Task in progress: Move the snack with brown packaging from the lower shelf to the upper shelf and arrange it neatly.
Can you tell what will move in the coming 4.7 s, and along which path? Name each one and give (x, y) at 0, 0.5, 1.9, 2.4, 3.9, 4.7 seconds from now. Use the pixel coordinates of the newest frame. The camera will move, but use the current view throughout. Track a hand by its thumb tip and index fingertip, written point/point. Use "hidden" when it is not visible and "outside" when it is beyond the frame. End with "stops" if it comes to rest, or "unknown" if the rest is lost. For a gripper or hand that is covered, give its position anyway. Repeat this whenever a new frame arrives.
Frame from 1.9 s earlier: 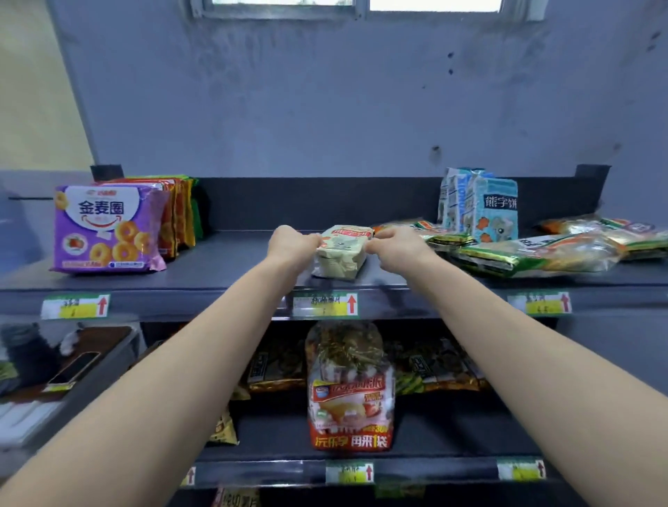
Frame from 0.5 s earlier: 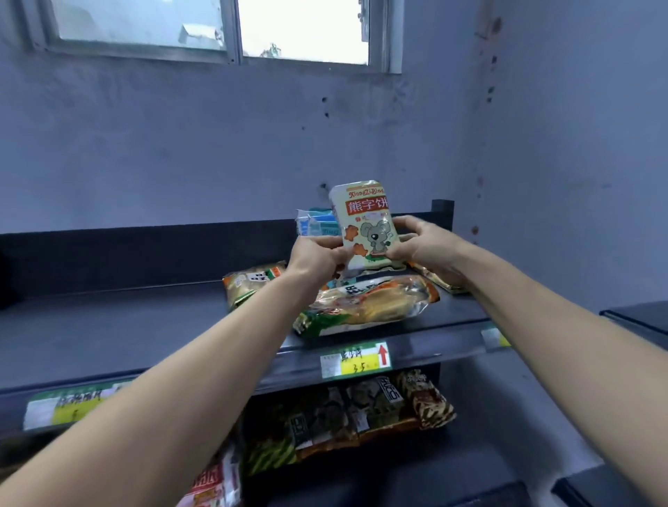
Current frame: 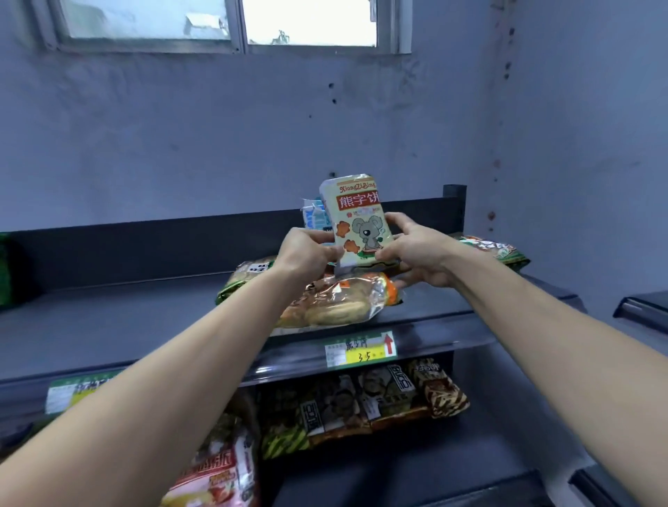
cream koala biscuit pack: (356, 221) (319, 224) (342, 258) (343, 266) stops
clear and green rice cracker bag: (329, 303) (264, 311) (216, 319) stops
left hand: (343, 249)/(342, 241) (294, 256)/(297, 246) (316, 266)/(315, 265) (359, 268)/(361, 265) (310, 453)/(310, 440) (321, 452)/(318, 440)
right hand: (377, 257)/(375, 218) (335, 264)/(335, 224) (367, 278)/(374, 257) (382, 287)/(385, 268) (334, 445)/(334, 433) (348, 424)/(342, 423)

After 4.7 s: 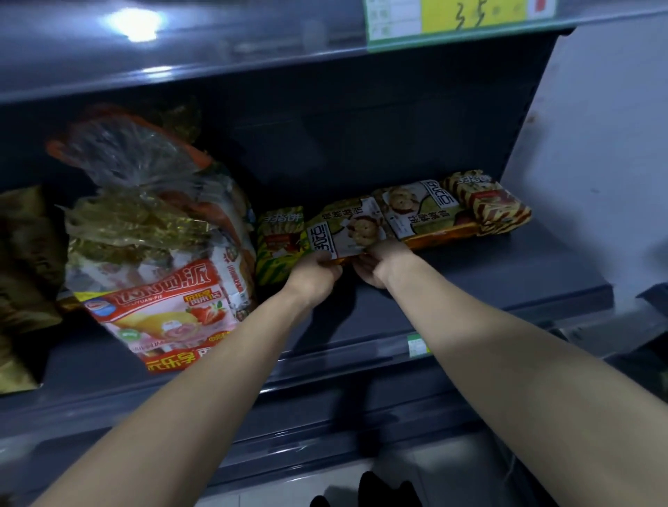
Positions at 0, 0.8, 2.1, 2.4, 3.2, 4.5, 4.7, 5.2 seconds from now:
brown walnut cookie pack: (349, 229) (353, 284) (354, 313) (309, 364) hidden outside outside outside
left hand: (337, 269)/(333, 257) (351, 333)/(348, 317) (336, 364)/(331, 340) (253, 449)/(255, 396) unknown
right hand: (370, 241)/(362, 241) (379, 304)/(375, 318) (396, 280)/(409, 277) (375, 342)/(390, 351) unknown

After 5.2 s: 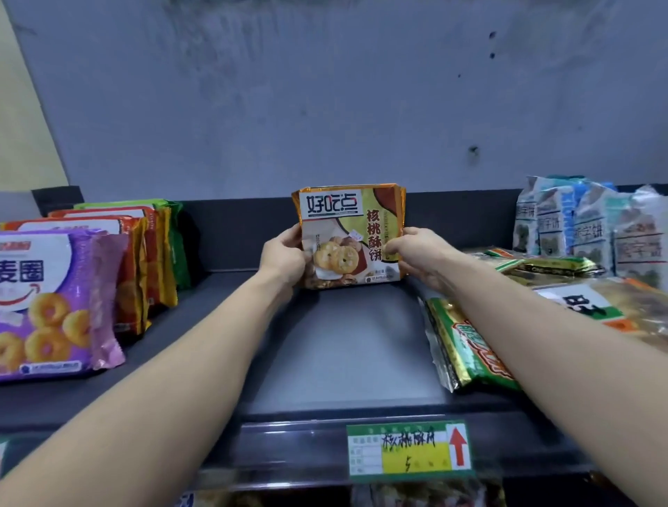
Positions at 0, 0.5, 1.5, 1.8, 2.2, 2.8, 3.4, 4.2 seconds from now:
brown walnut cookie pack: (349, 236) (348, 235) (348, 219) stops
brown walnut cookie pack: (597, 439) (597, 439) (597, 439) (597, 439) (597, 439) (601, 438) (585, 443) (613, 486)
left hand: (310, 260)/(322, 225) (311, 251)/(311, 234) (483, 276)/(486, 258) outside outside (635, 482)/(618, 463) outside/(619, 493) (602, 500)/(614, 497)
right hand: (381, 252)/(378, 243) (380, 260)/(378, 247) (517, 283)/(498, 248) outside outside outside (654, 494)/(647, 482) outside

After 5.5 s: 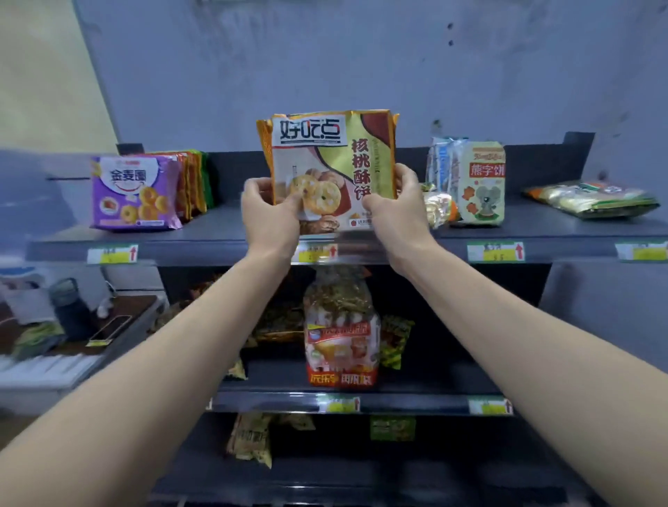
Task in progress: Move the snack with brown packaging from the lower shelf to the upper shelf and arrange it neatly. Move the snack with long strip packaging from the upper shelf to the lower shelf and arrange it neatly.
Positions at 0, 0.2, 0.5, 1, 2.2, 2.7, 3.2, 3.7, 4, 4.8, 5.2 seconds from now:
brown walnut cookie pack: (331, 171) (297, 155) (297, 167) (312, 179) (311, 189) stops
left hand: (298, 186)/(280, 181) (266, 180)/(253, 167) (265, 183)/(256, 172) (282, 193)/(277, 182) (399, 321)/(406, 312) (375, 366)/(377, 356) (238, 362)/(243, 354) (238, 343)/(240, 340) (261, 340)/(264, 338) (279, 328)/(279, 328) (277, 325)/(281, 327)
right hand: (368, 196)/(384, 162) (321, 175)/(337, 148) (309, 184)/(323, 168) (319, 187)/(336, 180) (450, 323)/(433, 313) (413, 347)/(398, 337) (280, 338)/(271, 328) (261, 334)/(264, 326) (270, 335)/(273, 325) (286, 343)/(285, 317) (286, 340)/(284, 316)

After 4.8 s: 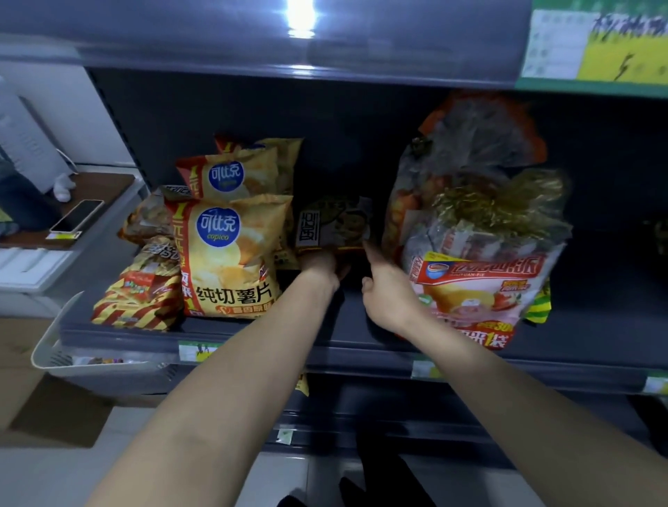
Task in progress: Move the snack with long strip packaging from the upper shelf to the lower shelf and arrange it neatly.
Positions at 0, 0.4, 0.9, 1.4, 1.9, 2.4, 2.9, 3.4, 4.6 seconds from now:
brown walnut cookie pack: (333, 224) (332, 225) (335, 228) (337, 221) (329, 231) (295, 301) (294, 379) hidden outside
right hand: (367, 279)/(361, 233) (370, 276)/(361, 232) (371, 283)/(363, 232) (364, 269)/(364, 235) (335, 231)/(351, 240) (324, 270)/(393, 259) (332, 341)/(452, 282) unknown

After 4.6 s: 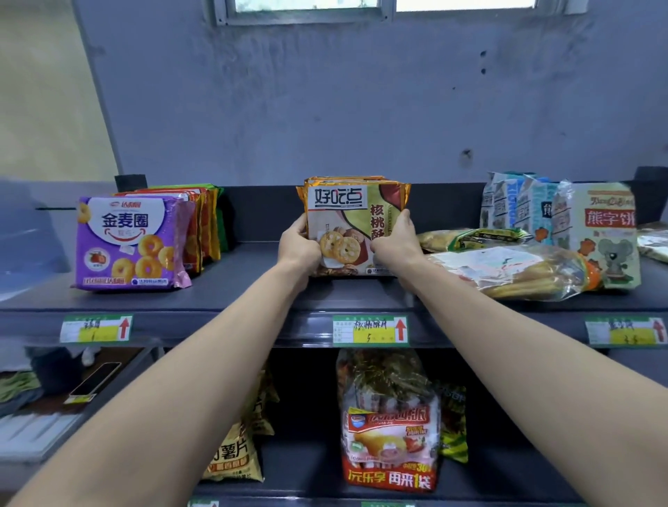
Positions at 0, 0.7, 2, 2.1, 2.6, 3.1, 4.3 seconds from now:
brown walnut cookie pack: (169, 383) (169, 383) (169, 383) (169, 383) (160, 383) (176, 380) (41, 420)
left hand: (326, 249)/(328, 215) (240, 276)/(252, 253) (73, 431)/(87, 419) (82, 424)/(95, 413) (132, 391)/(139, 382) (149, 393)/(159, 386) outside
right hand: (376, 244)/(410, 209) (288, 279)/(303, 247) (95, 431)/(126, 400) (103, 422)/(134, 393) (155, 387)/(184, 373) (168, 389)/(178, 395) (46, 438)/(71, 420)

